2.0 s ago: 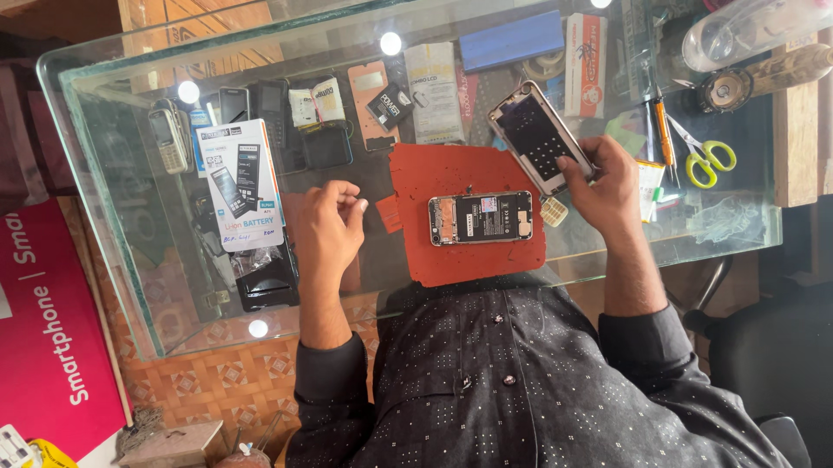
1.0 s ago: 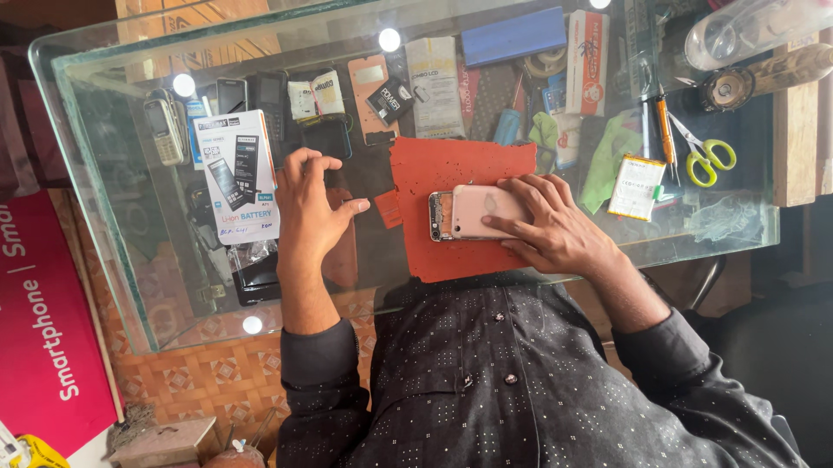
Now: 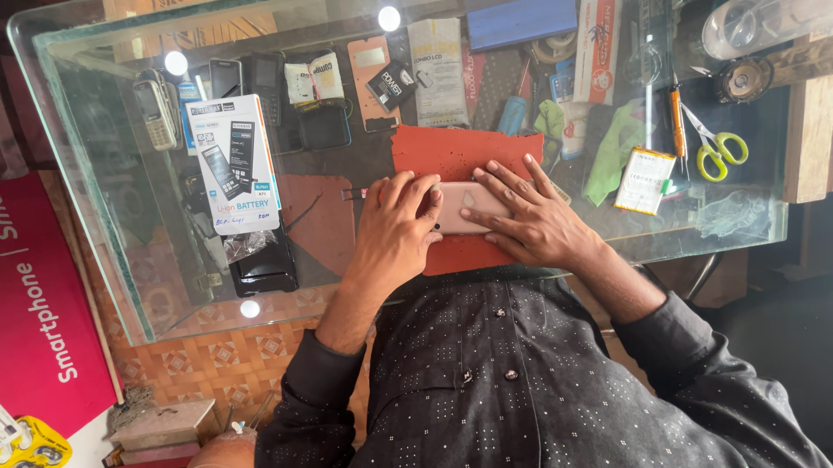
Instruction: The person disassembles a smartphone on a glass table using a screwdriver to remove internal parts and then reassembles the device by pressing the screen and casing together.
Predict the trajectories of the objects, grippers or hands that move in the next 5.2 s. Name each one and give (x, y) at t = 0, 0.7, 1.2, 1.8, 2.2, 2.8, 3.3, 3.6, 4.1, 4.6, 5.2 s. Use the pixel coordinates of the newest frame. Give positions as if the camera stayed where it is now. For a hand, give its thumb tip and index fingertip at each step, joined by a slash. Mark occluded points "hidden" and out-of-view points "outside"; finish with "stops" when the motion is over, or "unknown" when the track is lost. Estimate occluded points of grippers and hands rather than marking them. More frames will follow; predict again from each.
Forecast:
pink phone back cover: (466, 208) (483, 197) (490, 188) (505, 184) (513, 189) (508, 193) (508, 206) (506, 200) (490, 195) (496, 194) (499, 189)
white-front smartphone: (466, 209) (482, 199) (489, 189) (504, 185) (511, 191) (506, 195) (507, 208) (504, 203) (489, 197) (495, 195) (498, 192)
left hand: (440, 236)/(437, 196) (465, 207)/(468, 186) (470, 191)/(475, 183) (500, 197)/(501, 174) (501, 196)/(505, 183) (493, 200)/(491, 184) (503, 208)/(513, 193) (498, 202)/(501, 189) (478, 200)/(481, 186) (478, 194)/(479, 187) (479, 193)/(479, 186)
right hand: (486, 236)/(460, 212) (510, 209)/(505, 190) (512, 192)/(512, 186) (529, 192)/(534, 178) (536, 195)/(542, 183) (520, 204)/(526, 183) (520, 210)/(528, 199) (516, 207)/(527, 189) (514, 199)/(517, 191) (508, 202)/(508, 191) (524, 199)/(525, 180)

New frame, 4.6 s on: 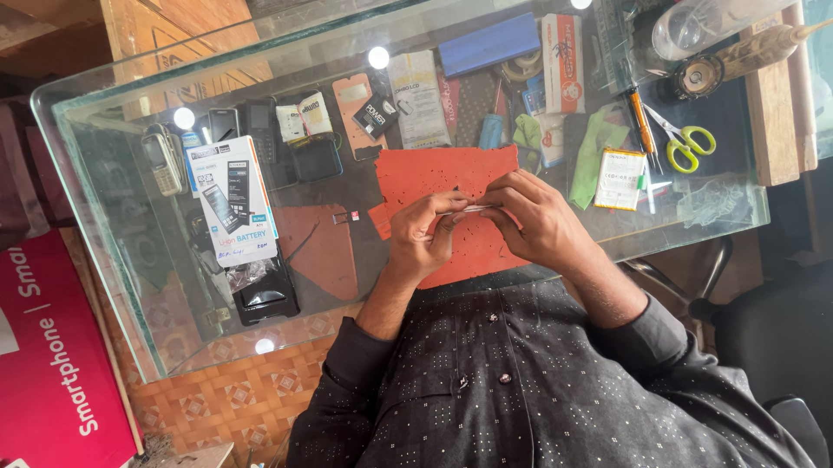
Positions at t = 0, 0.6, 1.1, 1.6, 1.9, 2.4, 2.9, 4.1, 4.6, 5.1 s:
pink phone back cover: (478, 208) (480, 203) (483, 203) (483, 205) (484, 204) (505, 201) hidden hidden hidden hidden
white-front smartphone: (478, 209) (480, 206) (483, 204) (483, 206) (484, 205) (505, 202) (488, 197) (484, 219) stops
left hand: (461, 209)/(462, 203) (462, 208)/(460, 202) (473, 207)/(473, 201) (470, 209)/(474, 204) (472, 208)/(474, 203) (489, 204)/(497, 196) (468, 195)/(469, 194) (498, 238)/(501, 217) stops
right hand: (489, 215)/(487, 204) (505, 211)/(504, 192) (503, 207)/(501, 200) (492, 212)/(492, 203) (496, 210)/(491, 199) (521, 205)/(521, 196) (533, 214)/(525, 156) (511, 223)/(495, 151) (530, 226)/(500, 145) (518, 226)/(499, 147)

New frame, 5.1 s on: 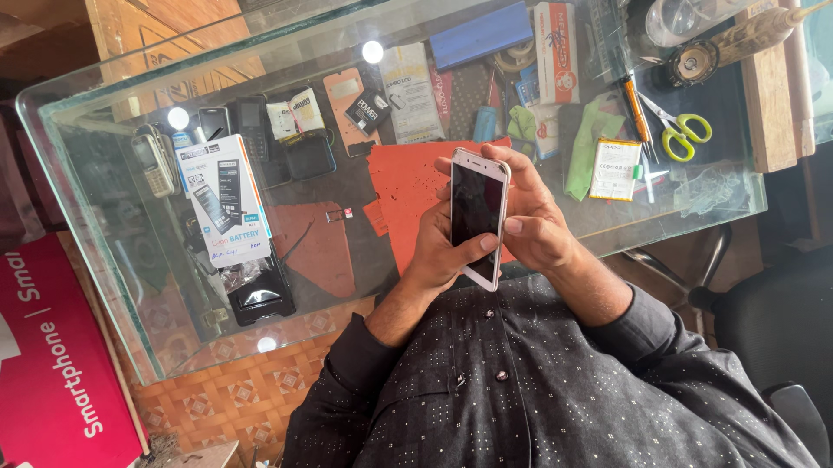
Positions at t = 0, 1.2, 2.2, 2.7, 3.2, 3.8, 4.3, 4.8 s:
white-front smartphone: (478, 217) (487, 218) (493, 217) (481, 220) (488, 224) (484, 241) (463, 210) (475, 231)
left hand: (492, 239)/(493, 215) (476, 222)/(489, 212) (470, 235)/(475, 213) (452, 229)/(465, 206) (442, 202)/(503, 209) (437, 201)/(517, 258) (416, 189)/(502, 208) (433, 199)/(502, 218)
right hand: (508, 225)/(487, 145) (536, 218)/(496, 142) (529, 208)/(529, 203) (496, 218)/(508, 206) (491, 185)/(496, 161) (515, 240)/(487, 158) (530, 214)/(495, 138) (508, 230)/(487, 152)

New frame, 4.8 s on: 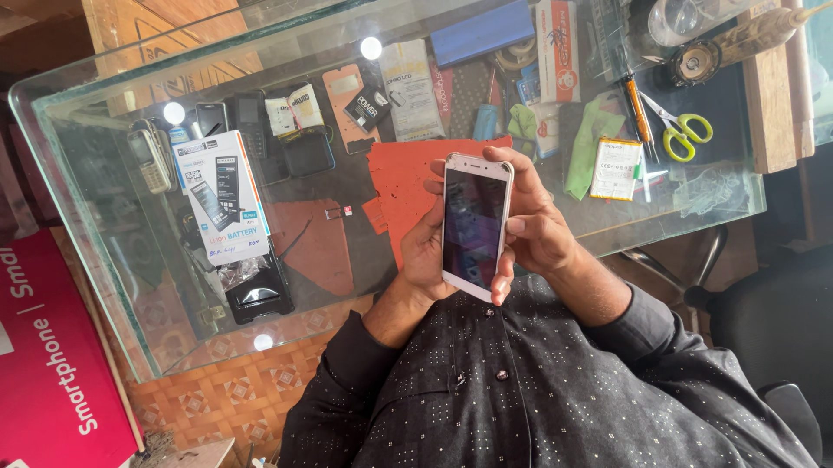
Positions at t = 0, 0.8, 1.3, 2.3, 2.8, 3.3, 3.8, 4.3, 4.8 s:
white-front smartphone: (475, 227) (477, 230) (476, 226) (479, 226) (460, 196) (455, 187) (496, 180) (499, 187) (495, 216)
small SIM card tray: (338, 212) (338, 212) (338, 212) (338, 212) (338, 212) (338, 212) (340, 211) (384, 206) (448, 198)
left hand: (432, 196)/(502, 215) (435, 199)/(513, 238) (432, 195)/(503, 211) (434, 193)/(513, 228) (412, 191)/(473, 182) (423, 194)/(453, 179) (348, 218)/(340, 195) (348, 205)/(341, 205) (444, 202)/(449, 186)
right hand: (508, 227)/(488, 148) (531, 226)/(489, 149) (518, 223)/(488, 146) (523, 218)/(493, 146) (475, 230)/(478, 148) (476, 213)/(459, 176) (510, 182)/(499, 163) (521, 195)/(499, 168) (537, 181)/(466, 193)

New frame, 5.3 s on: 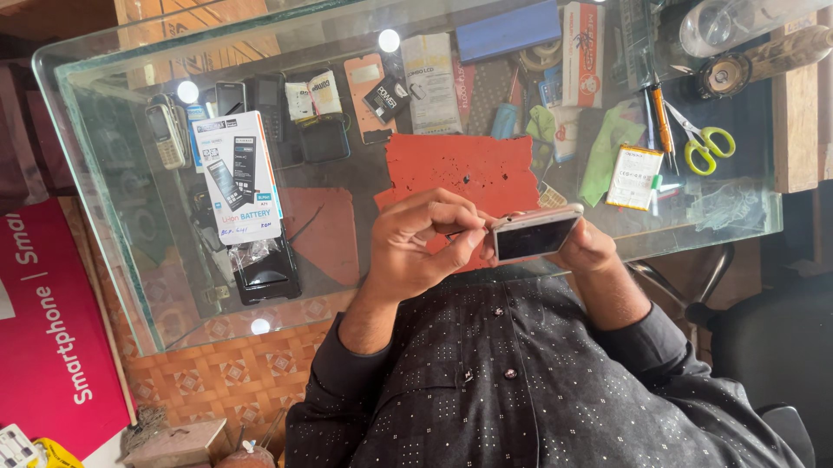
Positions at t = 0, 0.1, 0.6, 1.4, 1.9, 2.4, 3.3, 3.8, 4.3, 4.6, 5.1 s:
white-front smartphone: (535, 235) (534, 233) (555, 186) (576, 182) (561, 180) (568, 177) (569, 185) (570, 182) (560, 188) (564, 184) (553, 189)
small SIM card tray: (489, 222) hidden hidden hidden (523, 227) (520, 223) (511, 227) hidden hidden hidden hidden
left hand: (475, 232)/(477, 223) (470, 225)/(469, 215) (469, 215)/(474, 207) (453, 204)/(450, 190) (513, 233)/(517, 221) (515, 229)/(520, 219) (509, 228)/(511, 218) (504, 227)/(506, 215) (510, 234)/(502, 225) (492, 239)/(504, 224) (504, 237)/(513, 225)
right hand: (585, 225)/(510, 215) (586, 227)/(505, 216) (578, 163)/(529, 150) (601, 172)/(578, 162) (579, 161)/(558, 161) (582, 163)/(569, 149) (572, 181)/(576, 145) (576, 175)/(581, 141) (565, 180)/(567, 147) (575, 174)/(569, 149) (565, 176)/(550, 170)

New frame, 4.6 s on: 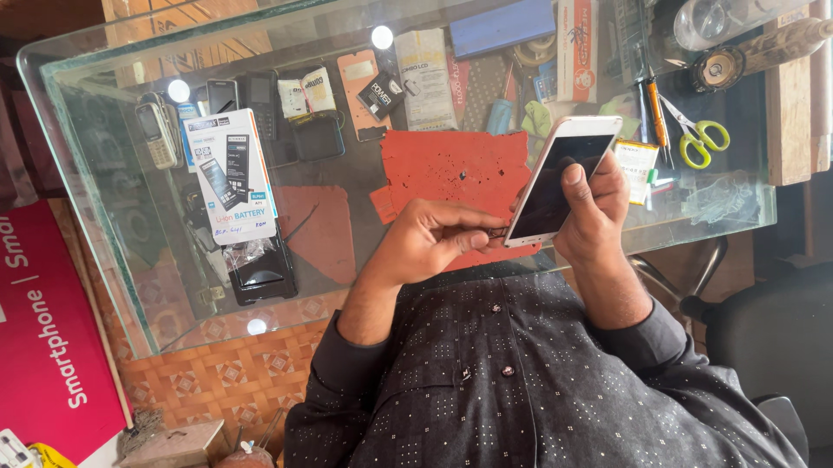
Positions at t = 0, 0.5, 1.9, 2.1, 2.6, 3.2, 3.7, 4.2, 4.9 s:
white-front smartphone: (561, 182) (550, 187) (456, 186) (457, 188) (456, 190) (453, 187) (447, 192) stops
left hand: (489, 238)/(501, 223) (500, 236)/(510, 224) (460, 134)/(458, 139) (460, 135)/(459, 141) (458, 134)/(456, 143) (439, 133)/(443, 123) (450, 140)/(448, 136) (452, 140)/(445, 140) (454, 141)/(444, 143)
right hand: (571, 173)/(565, 147) (561, 174)/(546, 168) (480, 184)/(486, 161) (482, 186)/(487, 171) (482, 184)/(485, 167) (482, 180)/(484, 164) (481, 176)/(471, 180) (473, 174)/(481, 177) (476, 173)/(477, 175)

